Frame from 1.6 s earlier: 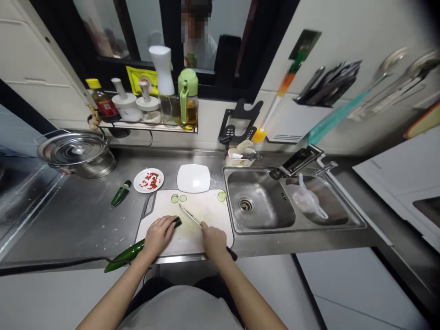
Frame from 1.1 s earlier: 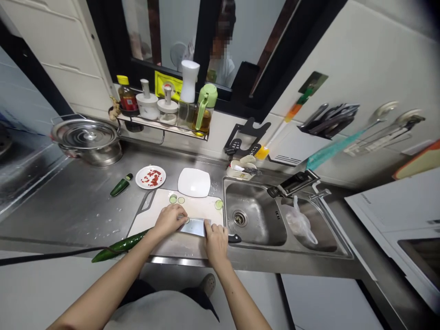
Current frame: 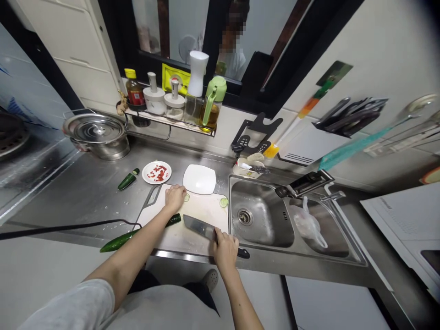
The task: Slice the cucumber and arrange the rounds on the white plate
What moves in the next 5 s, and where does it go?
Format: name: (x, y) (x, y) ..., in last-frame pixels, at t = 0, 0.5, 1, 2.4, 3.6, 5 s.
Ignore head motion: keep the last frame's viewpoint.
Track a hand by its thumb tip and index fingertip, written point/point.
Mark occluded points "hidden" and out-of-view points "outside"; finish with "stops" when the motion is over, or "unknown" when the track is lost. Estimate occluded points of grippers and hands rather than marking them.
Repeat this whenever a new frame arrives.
kitchen knife: (207, 232) (204, 219) (185, 223) (183, 223) (183, 222) (201, 227)
left hand: (185, 191)/(185, 192) (175, 213)/(177, 212) (175, 220)/(178, 216) (176, 220)/(177, 219) (175, 221)/(178, 218) (178, 209)/(180, 203)
right hand: (218, 240)/(215, 228) (205, 230)/(204, 233) (190, 236)/(189, 238) (186, 244)/(184, 242) (186, 243)/(183, 239) (208, 233)/(210, 224)

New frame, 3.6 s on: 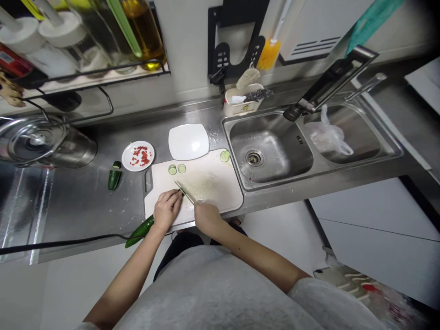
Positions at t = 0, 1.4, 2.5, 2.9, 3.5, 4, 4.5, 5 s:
kitchen knife: (188, 195) (209, 193) (215, 198) (218, 197) (203, 186) (194, 194) (189, 196) (191, 198)
cucumber slice: hidden (196, 184) (184, 172) (183, 170) stops
left hand: (180, 197)/(183, 193) (175, 187)/(176, 180) (183, 173)/(186, 171) (179, 169)/(182, 167) (173, 189)/(175, 186) (179, 197)/(181, 192) stops
right hand: (199, 213)/(196, 210) (218, 196)/(217, 186) (227, 202)/(223, 189) (229, 203)/(226, 190) (215, 196)/(212, 193) (201, 204)/(204, 205) (198, 209)/(199, 208) (199, 211)/(199, 211)

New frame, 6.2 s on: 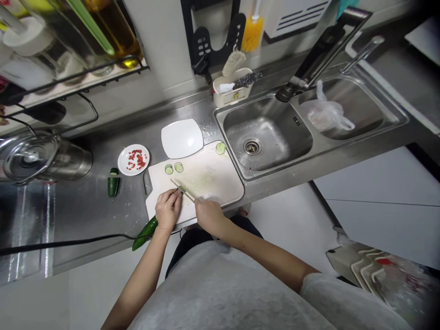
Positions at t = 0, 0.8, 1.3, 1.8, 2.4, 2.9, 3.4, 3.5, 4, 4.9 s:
kitchen knife: (186, 192) (185, 191) (185, 190) (185, 189) (187, 189) (207, 190) (210, 193) (208, 192) (214, 193) (218, 176)
cucumber slice: hidden hidden hidden hidden hidden (191, 181) (187, 178) (185, 176) (180, 169) (177, 168)
left hand: (180, 195)/(182, 192) (180, 195)/(182, 191) (180, 194)/(181, 191) (180, 194)/(182, 190) (178, 194)/(179, 189) (187, 182)/(186, 175) (185, 177)/(187, 177) (182, 174)/(184, 174) (177, 168)/(179, 167) (172, 197)/(170, 192)
right hand: (199, 211)/(198, 208) (198, 206)/(196, 206) (199, 206)/(195, 205) (198, 205)/(194, 205) (198, 199)/(198, 198) (212, 200)/(209, 184) (215, 202)/(212, 188) (216, 202)/(214, 189) (223, 201)/(221, 188) (222, 186)/(227, 176)

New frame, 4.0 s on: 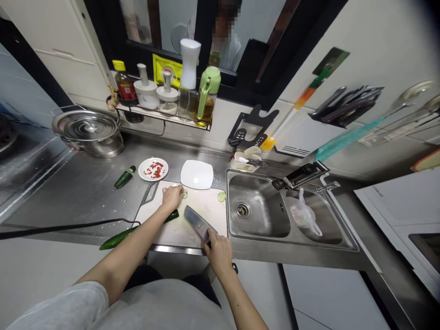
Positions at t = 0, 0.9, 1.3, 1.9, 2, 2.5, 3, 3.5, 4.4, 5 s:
kitchen knife: (201, 229) (211, 216) (212, 213) stops
long cucumber: (136, 231) (141, 227) (143, 226) (129, 210) (128, 206) (129, 199) (128, 200) stops
cucumber slice: hidden hidden hidden hidden hidden hidden hidden hidden (182, 201) (169, 210)
left hand: (183, 192)/(184, 193) (170, 213)/(169, 208) (150, 231)/(154, 215) (136, 209)/(138, 200) (135, 205)/(136, 196) (136, 200)/(136, 191) (138, 199)/(135, 187) (174, 196)/(175, 193) (180, 200)/(179, 198) (164, 210)/(166, 209)
right hand: (206, 241)/(209, 229) (211, 227)/(218, 221) (212, 222)/(218, 216) (211, 223)/(218, 216) (211, 223)/(218, 216) (211, 223)/(218, 215) (211, 223)/(217, 215) (211, 223)/(217, 216) (211, 224)/(217, 215) (215, 223)/(215, 220)

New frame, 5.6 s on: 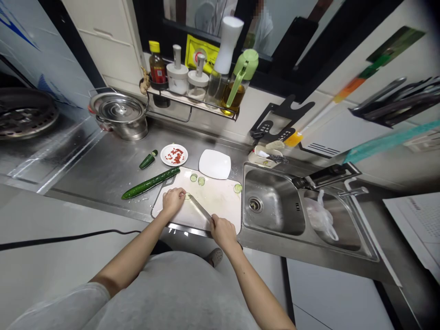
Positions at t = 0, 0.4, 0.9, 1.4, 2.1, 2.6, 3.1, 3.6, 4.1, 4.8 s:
kitchen knife: (203, 211) (202, 211) (200, 209) (199, 209) (203, 213) (214, 214) (218, 212) (220, 210) (226, 213) (225, 213)
cucumber slice: (188, 197) (187, 196) (187, 196) (188, 196) (188, 196) (187, 196) (174, 197) stops
left hand: (183, 195)/(185, 194) (183, 194)/(186, 194) (183, 195)/(186, 194) (183, 194)/(185, 194) (184, 195)/(186, 193) (183, 196)/(184, 195) (170, 196)/(172, 196) (183, 189)/(184, 188) (201, 181)/(200, 180) (200, 185)/(201, 183)
right hand: (212, 220)/(212, 221) (212, 220)/(212, 222) (211, 220)/(209, 219) (212, 220)/(209, 219) (215, 225)/(212, 224) (221, 223)/(221, 225) (223, 221)/(224, 224) (226, 220)/(227, 222) (231, 224)/(231, 226) (230, 224)/(230, 226)

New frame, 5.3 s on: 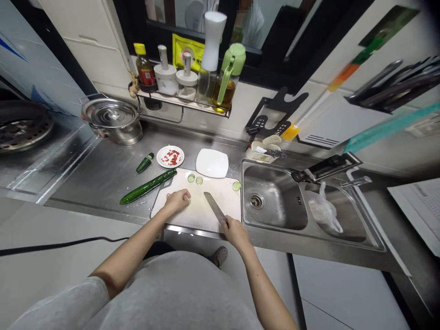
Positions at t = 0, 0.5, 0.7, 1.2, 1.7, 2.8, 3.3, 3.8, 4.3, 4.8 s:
kitchen knife: (217, 212) (206, 215) (201, 215) (197, 215) (194, 216) (191, 211) (195, 217) (204, 220) stops
cucumber slice: (188, 199) (184, 198) (182, 198) (182, 198) (181, 199) (179, 197) (182, 199) (183, 199) (174, 199) (172, 199)
left hand: (188, 200)/(189, 198) (182, 201)/(185, 196) (179, 199)/(181, 194) unknown
right hand: (224, 221)/(224, 223) (212, 223)/(213, 226) (208, 223)/(209, 226) (204, 223)/(205, 226) (203, 226)/(203, 228) (201, 224)/(199, 224) (205, 230)/(204, 230) (212, 231)/(212, 233) (214, 229)/(214, 231) (214, 228)/(213, 231)

